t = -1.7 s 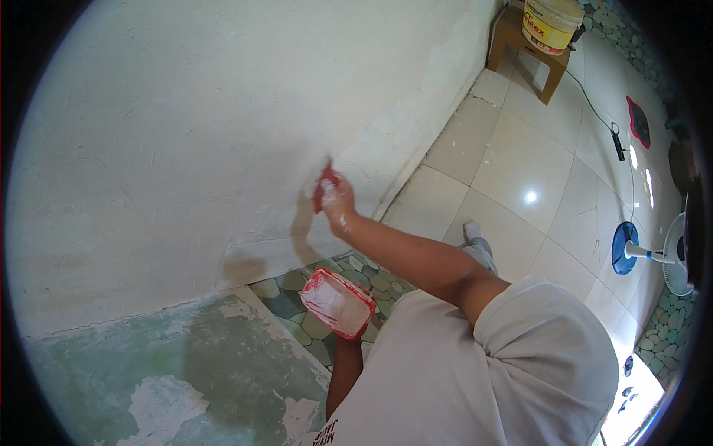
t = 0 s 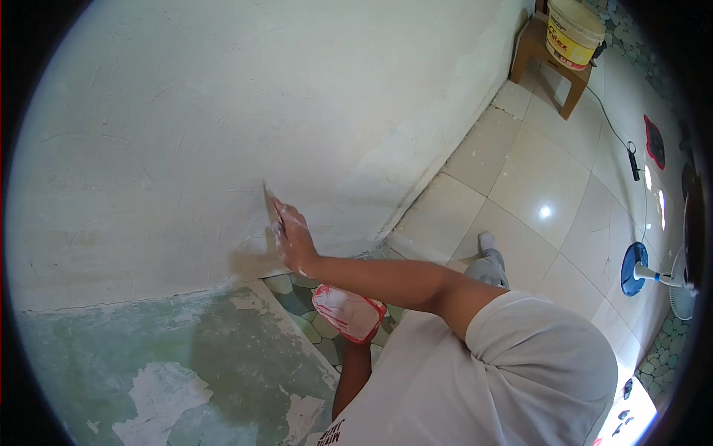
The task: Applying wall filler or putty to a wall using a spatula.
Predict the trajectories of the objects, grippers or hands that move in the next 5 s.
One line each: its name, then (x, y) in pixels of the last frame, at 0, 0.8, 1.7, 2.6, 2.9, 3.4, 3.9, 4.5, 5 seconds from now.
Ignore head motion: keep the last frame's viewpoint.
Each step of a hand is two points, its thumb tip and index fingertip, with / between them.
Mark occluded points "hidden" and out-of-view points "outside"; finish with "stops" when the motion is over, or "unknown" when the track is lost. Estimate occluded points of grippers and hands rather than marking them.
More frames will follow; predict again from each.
red plastic putty tub: hidden (350, 310) (407, 248) (554, 176) (569, 149) (560, 90) (565, 67) (558, 89) (544, 141)
red putty spatula: (272, 205) (319, 177) (450, 206) (600, 174) (613, 162) (616, 96) (603, 63) (595, 57) (563, 38)
right hand: (280, 225)/(278, 195) (308, 191)/(316, 172) (471, 219)/(468, 191) (613, 197)/(607, 178) (623, 175)/(616, 154) (631, 106)/(625, 98) (621, 69)/(607, 65) (613, 64)/(597, 56) (571, 46)/(562, 41)

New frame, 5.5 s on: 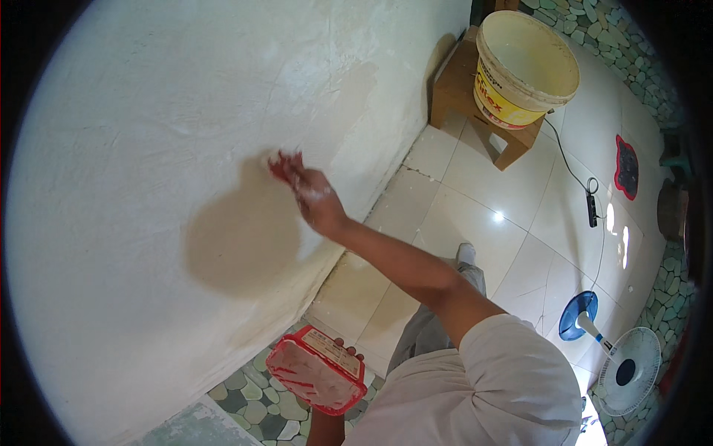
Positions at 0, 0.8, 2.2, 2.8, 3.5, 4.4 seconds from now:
red plastic putty tub: (316, 370) (340, 342) (350, 350) stops
red putty spatula: (285, 166) (286, 150) (306, 129) (358, 112) (304, 123) (302, 118)
left hand: (297, 370)/(331, 341) (330, 327)/(357, 314) (336, 333)/(370, 324) stops
right hand: (305, 187)/(295, 165) (299, 172)/(292, 148) (318, 154)/(309, 133) (366, 133)/(362, 115) (316, 149)/(310, 125) (317, 143)/(308, 118)

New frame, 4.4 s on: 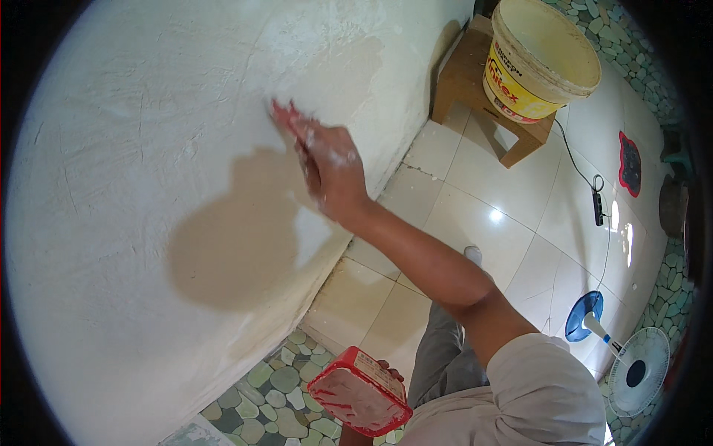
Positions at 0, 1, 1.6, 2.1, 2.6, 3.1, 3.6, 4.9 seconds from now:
red plastic putty tub: (359, 391) (359, 391) (362, 389) (373, 389) (375, 393) (376, 394) (373, 395) (381, 397)
red putty spatula: (287, 117) (377, 31) (306, 119) (323, 88) (348, 113) (332, 113) (284, 203) (345, 147)
left hand: (342, 379)/(379, 362) (341, 382)/(377, 362) (353, 376)/(385, 361) (359, 375)/(394, 359) (359, 377)/(398, 361) (358, 382)/(393, 361) (362, 382)/(390, 365) (358, 392)/(397, 365)
right hand: (309, 149)/(296, 117) (379, 60)/(378, 35) (337, 141)/(322, 117) (325, 122)/(322, 87) (358, 132)/(352, 116) (334, 134)/(333, 109) (291, 228)/(282, 208) (343, 165)/(344, 147)

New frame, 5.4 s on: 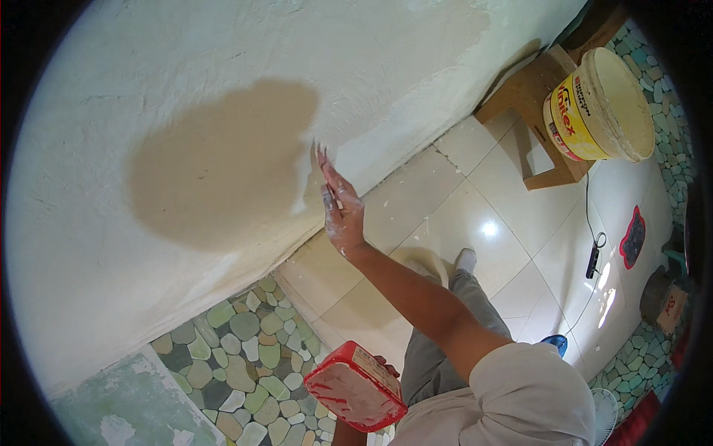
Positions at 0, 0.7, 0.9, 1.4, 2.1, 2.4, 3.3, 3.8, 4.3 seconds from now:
red plastic putty tub: (354, 387) (371, 396) (369, 399) (377, 383) (456, 394) (442, 419) (501, 416) (522, 409) (545, 389)
red putty spatula: (322, 159) (383, 123) (346, 146) (474, 283) outside outside outside outside outside
left hand: (335, 373)/(378, 360) (349, 379)/(395, 368) (347, 383)/(390, 369) (353, 367)/(400, 354) (389, 378)/(473, 363) (346, 417)/(445, 381) (461, 436)/(524, 370) (487, 436)/(543, 365) (518, 415)/(561, 349)
right hand: (324, 187)/(326, 160) (377, 140)/(384, 127) (347, 160)/(351, 145) (491, 267)/(484, 266) unknown

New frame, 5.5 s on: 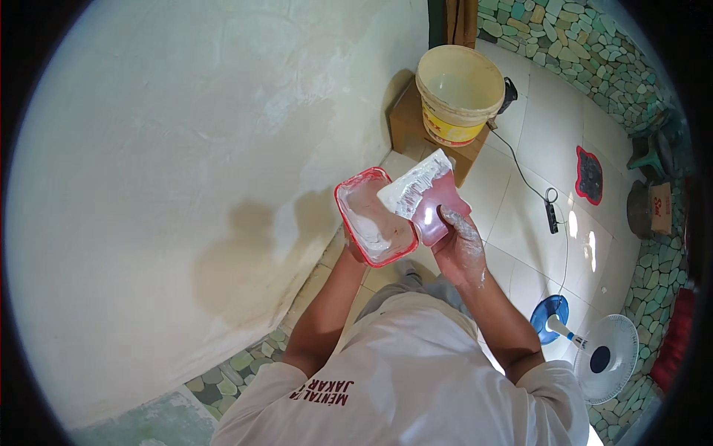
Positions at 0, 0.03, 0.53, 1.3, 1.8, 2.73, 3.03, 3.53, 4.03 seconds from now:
red plastic putty tub: (374, 219) (375, 214) (339, 232) (322, 237) (324, 250) stops
red putty spatula: (424, 195) (424, 190) (402, 158) (321, 104) (358, 112) (347, 112) (338, 99) (297, 134) (326, 105)
left hand: (401, 221)/(393, 193) (405, 220)/(395, 191) (327, 222)/(349, 213) (317, 233)/(334, 222) (317, 245)/(336, 232) (316, 250)/(336, 236) (321, 250)/(340, 238) stops
right hand: (446, 209)/(439, 192) (445, 204)/(439, 187) (408, 163)/(405, 157) (326, 120)/(327, 106) (357, 126)/(355, 118) (347, 127)/(343, 117) (333, 115)/(333, 105) (310, 147)/(305, 130) (328, 119)/(328, 109)

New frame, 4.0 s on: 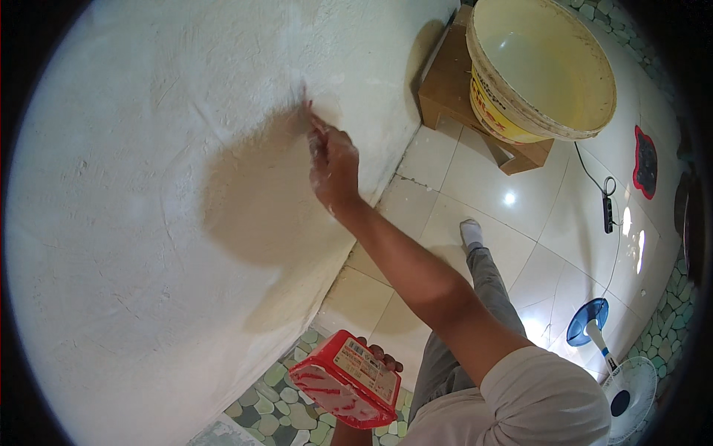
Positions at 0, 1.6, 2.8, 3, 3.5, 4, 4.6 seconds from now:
red plastic putty tub: (346, 379) (344, 384) (349, 384) (350, 386) (340, 387) (340, 334) (340, 374)
red putty spatula: (311, 111) (336, 185) (370, 136) (336, 147) (334, 222) (334, 397) outside
left hand: (338, 371)/(363, 345) (337, 377)/(357, 354) (342, 377)/(364, 355) (341, 380)/(364, 355) (320, 379)/(349, 352) (317, 343)/(325, 312) (282, 391)/(298, 336)
right hand: (318, 137)/(315, 118) (340, 196)/(334, 185) (374, 149)/(372, 132) (338, 165)/(338, 143) (348, 230)/(340, 211) (401, 429)/(364, 372) outside

